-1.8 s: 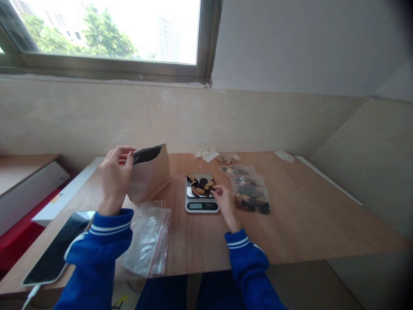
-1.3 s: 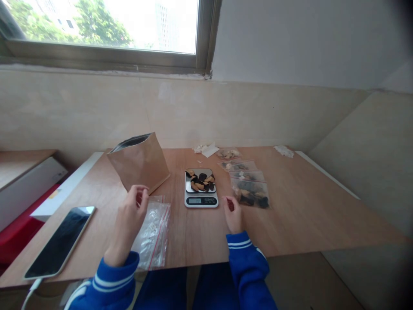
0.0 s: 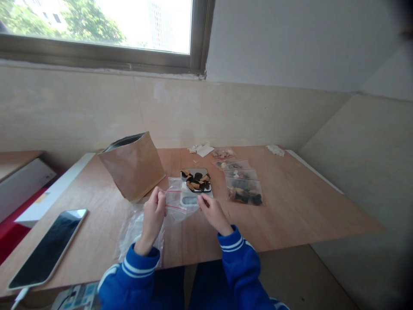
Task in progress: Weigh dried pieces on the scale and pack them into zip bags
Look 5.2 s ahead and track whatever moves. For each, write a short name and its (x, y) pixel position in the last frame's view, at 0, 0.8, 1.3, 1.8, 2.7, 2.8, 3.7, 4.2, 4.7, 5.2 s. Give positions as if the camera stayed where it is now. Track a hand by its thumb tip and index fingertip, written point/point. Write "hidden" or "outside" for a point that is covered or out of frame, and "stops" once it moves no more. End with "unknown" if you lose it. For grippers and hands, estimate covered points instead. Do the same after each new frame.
clear zip bag with red seal: (179, 200) (176, 191) (174, 192) (175, 191) (171, 190) stops
bunch of black and tan dried pieces: (197, 181) (195, 181) (198, 179) (197, 179) (195, 180) (195, 180) (196, 178) (203, 179) (197, 177) (176, 185)
long tan dried piece: hidden hidden (195, 204) (175, 236) (175, 236) (175, 232) hidden hidden hidden hidden
left hand: (162, 192)/(163, 202) (166, 182)/(169, 189) (166, 182)/(168, 190) (167, 181)/(169, 189) (162, 181)/(164, 190) (162, 182)/(164, 191) (163, 182)/(164, 192) stops
right hand: (198, 196)/(200, 208) (197, 184)/(201, 175) (202, 180)/(203, 178) (207, 169)/(205, 172) (176, 219)/(173, 217) (175, 235)/(170, 230) (187, 183)/(202, 176) (205, 182)/(207, 177) (194, 178)/(196, 171) (172, 187)/(170, 188)

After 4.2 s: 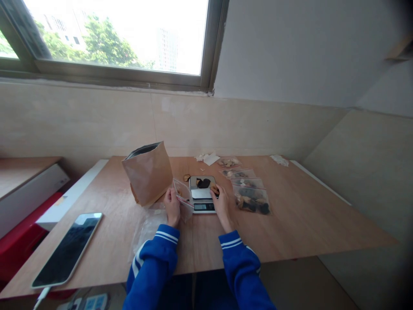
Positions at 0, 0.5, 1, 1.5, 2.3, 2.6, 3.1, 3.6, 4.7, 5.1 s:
bunch of black and tan dried pieces: (210, 187) (207, 184) (187, 192) (203, 182) (207, 181) (200, 173) (184, 185) (184, 193) (184, 198) (182, 197)
right hand: (213, 190)/(214, 185) (204, 185)/(205, 178) (183, 193)/(181, 194) (203, 180)/(201, 175) (206, 177)/(206, 178) (197, 171)/(196, 171) (180, 188)/(182, 186) (180, 197)/(181, 192) (187, 179)/(184, 180) (185, 173)/(184, 174)

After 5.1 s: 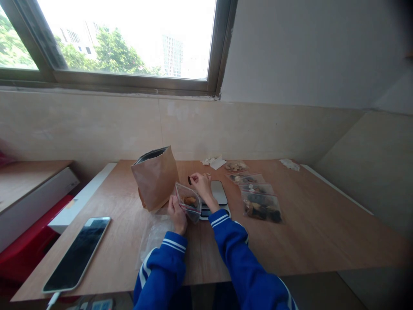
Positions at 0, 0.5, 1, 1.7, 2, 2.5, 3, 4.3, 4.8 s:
clear zip bag with red seal: (188, 202) (185, 201) (198, 202) (216, 207) (211, 210) (208, 216) (210, 215) (211, 218) (212, 219)
bunch of black and tan dried pieces: (190, 202) (187, 202) (200, 206) (218, 211) (212, 214) (209, 220) (211, 220) (211, 223) (212, 224)
left hand: (175, 194)/(178, 205) (171, 195)/(174, 204) (186, 191)/(189, 201) (194, 196)/(194, 200) (194, 198)/(194, 200) (192, 202)/(191, 203) (193, 204)/(191, 203) (196, 206)/(195, 207) (196, 206)/(194, 207)
right hand: (192, 177)/(191, 178) (195, 181)/(192, 178) (205, 199)/(198, 193) (237, 193)/(226, 194) (231, 198)/(221, 205) (225, 206)/(222, 206) (234, 207)/(226, 206) (230, 209)/(227, 207) (231, 209)/(229, 207)

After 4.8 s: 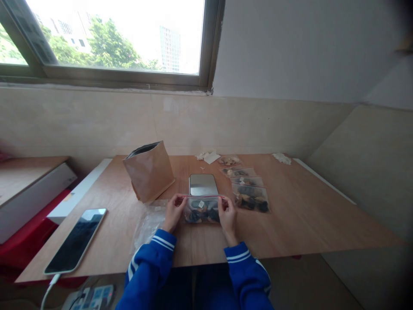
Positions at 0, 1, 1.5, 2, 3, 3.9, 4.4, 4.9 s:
clear zip bag with red seal: (202, 209) (200, 209) (200, 210) (200, 210) (198, 213) (195, 214) (192, 213) (193, 210)
bunch of black and tan dried pieces: (202, 214) (200, 213) (200, 213) (200, 213) (198, 216) (195, 217) (191, 217) (192, 215)
left hand: (188, 198)/(186, 198) (188, 198)/(187, 199) (191, 199)/(191, 199) (190, 199)/(190, 200) (193, 202)/(193, 202) (197, 204)/(197, 204) (194, 203)/(193, 204) (176, 191)/(190, 201)
right hand: (220, 199)/(219, 198) (216, 201)/(215, 201) (213, 202)/(212, 201) (212, 202)/(210, 202) (207, 204)/(206, 204) (200, 207)/(198, 206) (197, 202)/(196, 206) (205, 197)/(199, 206)

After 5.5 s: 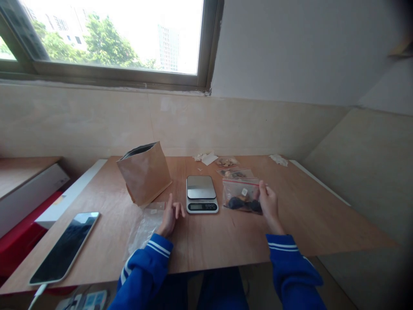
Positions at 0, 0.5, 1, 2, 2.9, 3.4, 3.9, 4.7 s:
brown paper pouch with red label: (145, 174) (145, 174) (149, 173) (166, 189) (167, 188) (167, 185) (170, 177) (169, 176)
clear zip bag with red seal: (243, 196) (250, 206) stops
bunch of black and tan dried pieces: (244, 203) (249, 211) (251, 214) stops
handful of black and tan dried pieces: hidden hidden hidden hidden hidden (175, 195) (210, 185) (201, 184)
right hand: (261, 182)/(255, 191) (245, 202)/(245, 196) (251, 204)/(250, 195) unknown

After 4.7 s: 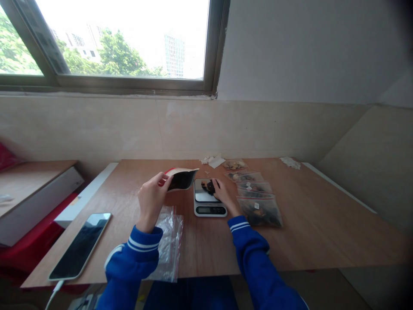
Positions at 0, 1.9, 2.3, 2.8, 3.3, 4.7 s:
brown paper pouch with red label: (177, 179) (172, 187) (172, 186) (173, 184) (175, 179) (175, 176)
small handful of dark dried pieces: hidden hidden hidden (179, 194) (183, 186) (206, 193)
left hand: (171, 177)/(168, 183) (168, 198)/(168, 198) (167, 194)/(167, 194) (171, 190)/(171, 190) (178, 180)/(177, 182) (175, 176)/(174, 178)
right hand: (214, 179)/(210, 181) (164, 193)/(160, 191) (173, 203)/(164, 195) (181, 200)/(172, 192) (188, 189)/(179, 182) (209, 199)/(203, 191)

